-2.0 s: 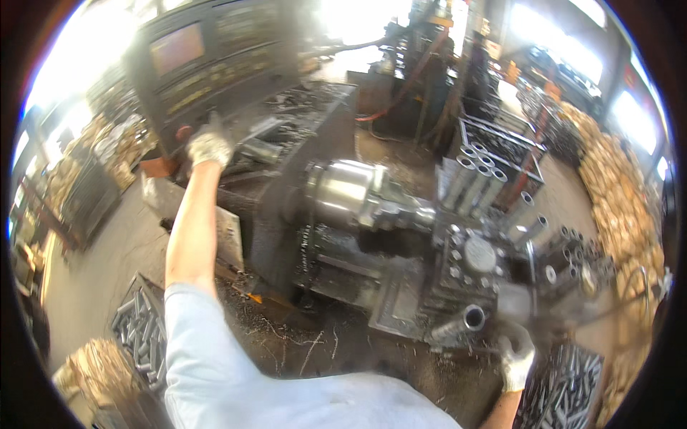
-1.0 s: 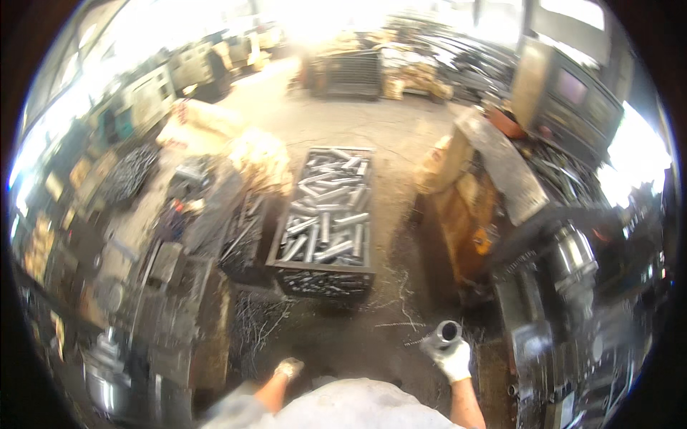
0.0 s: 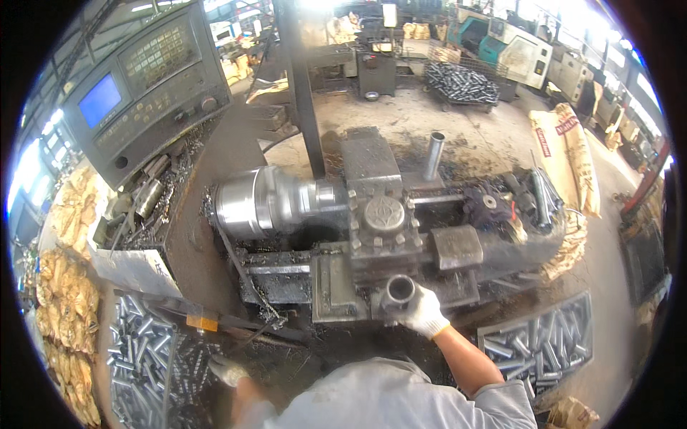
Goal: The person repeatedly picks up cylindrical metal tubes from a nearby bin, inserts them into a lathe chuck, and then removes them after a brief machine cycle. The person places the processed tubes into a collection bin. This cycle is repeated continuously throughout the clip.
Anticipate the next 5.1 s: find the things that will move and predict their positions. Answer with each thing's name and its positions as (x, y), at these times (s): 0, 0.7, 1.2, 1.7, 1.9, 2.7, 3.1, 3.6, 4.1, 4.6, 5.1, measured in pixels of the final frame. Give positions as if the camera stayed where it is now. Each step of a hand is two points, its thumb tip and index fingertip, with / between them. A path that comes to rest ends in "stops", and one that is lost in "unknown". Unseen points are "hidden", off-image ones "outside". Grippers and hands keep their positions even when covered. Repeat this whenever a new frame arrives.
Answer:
flared steel tube: (397, 295) (399, 291) (399, 291) (399, 291) (399, 291) (399, 291) (399, 291) (399, 291) (399, 291) (297, 300) (288, 241)
flared steel tube: (325, 194) (325, 194) (325, 194) (325, 194) (322, 197) (327, 165) (305, 300) (447, 359) hidden hidden hidden
steel clamping sleeve: hidden hidden hidden hidden hidden (353, 165) (319, 304) (301, 308) (302, 308) (348, 297) (292, 240)
left hand: (214, 355)/(211, 358) (267, 344)/(270, 347) (280, 362)/(282, 364) (270, 306)/(263, 296) (263, 232)/(245, 209) (277, 205)/(258, 178) (308, 284)/(322, 282) (292, 286)/(309, 286) (293, 283)/(313, 284) (293, 279)/(310, 284) (253, 236)/(281, 215)
right hand: (387, 307)/(396, 283) (356, 194)/(356, 185) (370, 164)/(379, 161) (358, 156)/(364, 155) (339, 216)/(338, 204) (368, 190)/(377, 158) (323, 318)/(328, 314) (446, 382)/(449, 379) (451, 314)/(464, 291) (336, 311)/(344, 294) (280, 263)/(297, 234)

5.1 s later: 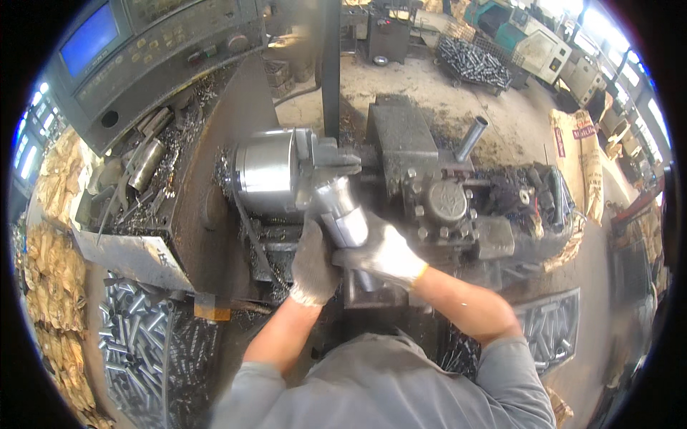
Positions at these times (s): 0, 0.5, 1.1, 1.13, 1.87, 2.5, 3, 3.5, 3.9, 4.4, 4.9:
flared steel tube: (349, 231) (376, 168) (367, 160) (368, 160) (367, 165) hidden hidden hidden hidden hidden hidden
steel clamping sleeve: (347, 226) (371, 170) hidden hidden hidden hidden hidden hidden hidden hidden hidden
left hand: (305, 223)/(330, 193) (267, 310)/(271, 304) (209, 322)/(218, 323) (210, 323)/(218, 322) (217, 91)/(191, 61) outside outside outside outside outside outside
right hand: (333, 254)/(345, 216) (390, 183)/(381, 162) (367, 178)/(355, 153) (372, 173)/(360, 147) (397, 307)/(387, 291) (304, 387)/(300, 384) outside/(295, 428) outside (143, 412)/(138, 401) (126, 387)/(128, 383) (150, 405)/(156, 406)

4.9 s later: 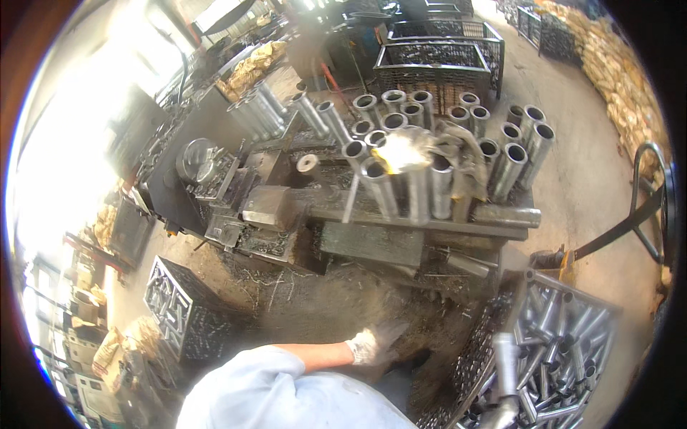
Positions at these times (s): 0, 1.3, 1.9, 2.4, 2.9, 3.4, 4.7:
flared steel tube: hidden (214, 157) (214, 157) (215, 153) (202, 144) (194, 231) (186, 184)
flared steel tube: (506, 367) (202, 209) (197, 209) (197, 209) (197, 209) (197, 209) (184, 214)
flared steel tube: (496, 418) (212, 229) stops
steel clamping sleeve: hidden hidden hidden hidden (221, 140) (220, 244) (215, 231)
left hand: (396, 352)/(406, 326) (219, 225)/(217, 202) (205, 169)/(200, 144) (198, 157)/(193, 138) (198, 157)/(190, 141) (210, 229)/(220, 228) (185, 204)/(195, 203)
right hand: (516, 388)/(510, 382) (189, 206)/(190, 192) (206, 123)/(203, 115) (234, 167)/(239, 171) (222, 146)/(224, 129) (213, 261)/(233, 254) (210, 247)/(215, 238)

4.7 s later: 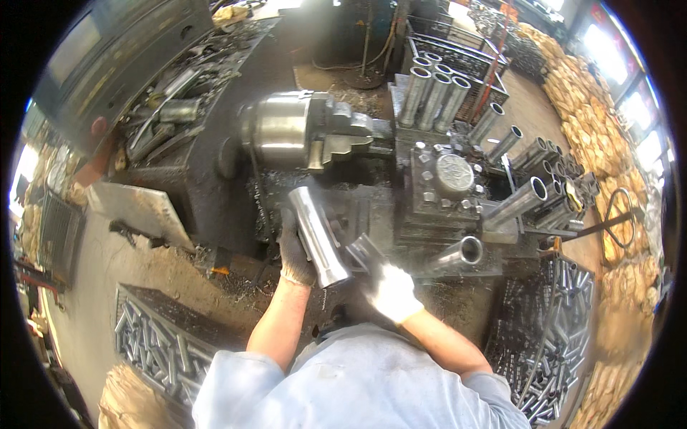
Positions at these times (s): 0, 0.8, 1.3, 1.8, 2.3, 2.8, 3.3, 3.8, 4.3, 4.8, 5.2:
flared steel tube: (515, 204) (515, 204) (515, 204) (515, 204) (515, 204) (516, 199) (485, 230) outside outside outside outside
flared steel tube: (318, 236) (366, 122) (382, 142) (382, 131) (382, 135) (382, 135) (382, 135) hidden hidden hidden hidden
steel clamping sleeve: (366, 255) (373, 126) (378, 144) hidden hidden hidden hidden hidden hidden hidden hidden
left hand: (279, 210)/(320, 209) (396, 218)/(388, 217) (235, 280)/(248, 284) (200, 285)/(211, 289) (140, 126)/(122, 102) (296, 291)/(295, 281) (326, 386)/(317, 380) outside outside outside unknown
right hand: (364, 282)/(370, 266) (394, 146)/(385, 105) (392, 162)/(391, 143) (380, 151)/(384, 132) (544, 227)/(551, 208) (521, 223)/(543, 202) (456, 235)/(464, 211) outside outside unknown

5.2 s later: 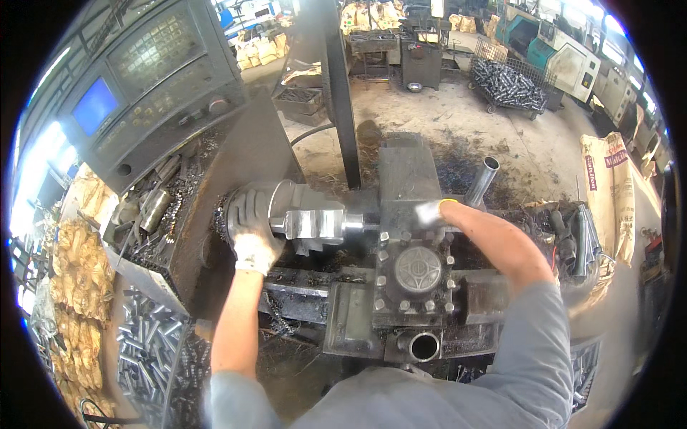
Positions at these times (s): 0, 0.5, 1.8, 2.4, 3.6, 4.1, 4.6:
flared steel tube: (354, 222) (355, 222) (333, 336) (490, 400) hidden hidden hidden
flared steel tube: (419, 345) (419, 345) (419, 345) (419, 345) (297, 335) (303, 247) (370, 221)
steel clamping sleeve: hidden hidden (337, 332) (307, 333) (362, 317) (316, 257) (364, 222)
left hand: (277, 233)/(260, 193) (283, 207)/(268, 170) (328, 315)/(347, 313) (298, 306)/(314, 309) (290, 309)/(311, 316) (277, 292)/(272, 243) (254, 358)/(255, 355)
right hand: (421, 221)/(427, 220) (368, 240)/(372, 228) (334, 359)/(337, 351) (474, 406)/(470, 413) (360, 335)/(374, 318) (312, 293)/(324, 241) (385, 238)/(383, 216)

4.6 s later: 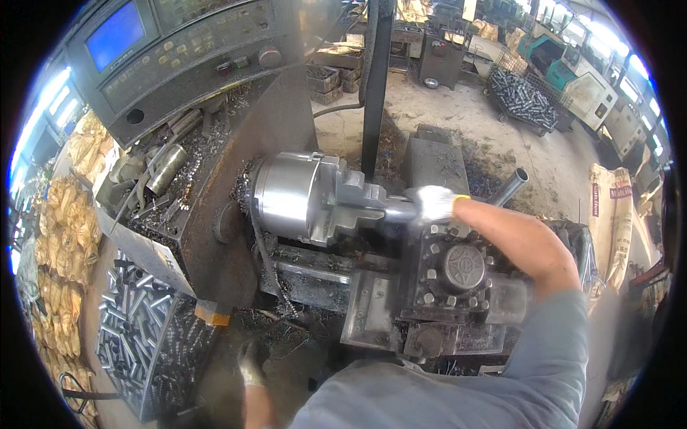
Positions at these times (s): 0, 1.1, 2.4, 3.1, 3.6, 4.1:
flared steel tube: (399, 210) (386, 220) hidden hidden hidden hidden
left hand: (253, 342)/(253, 338) (218, 238)/(204, 210) outside outside outside outside
right hand: (414, 229)/(412, 207) (377, 363)/(377, 341) outside unknown

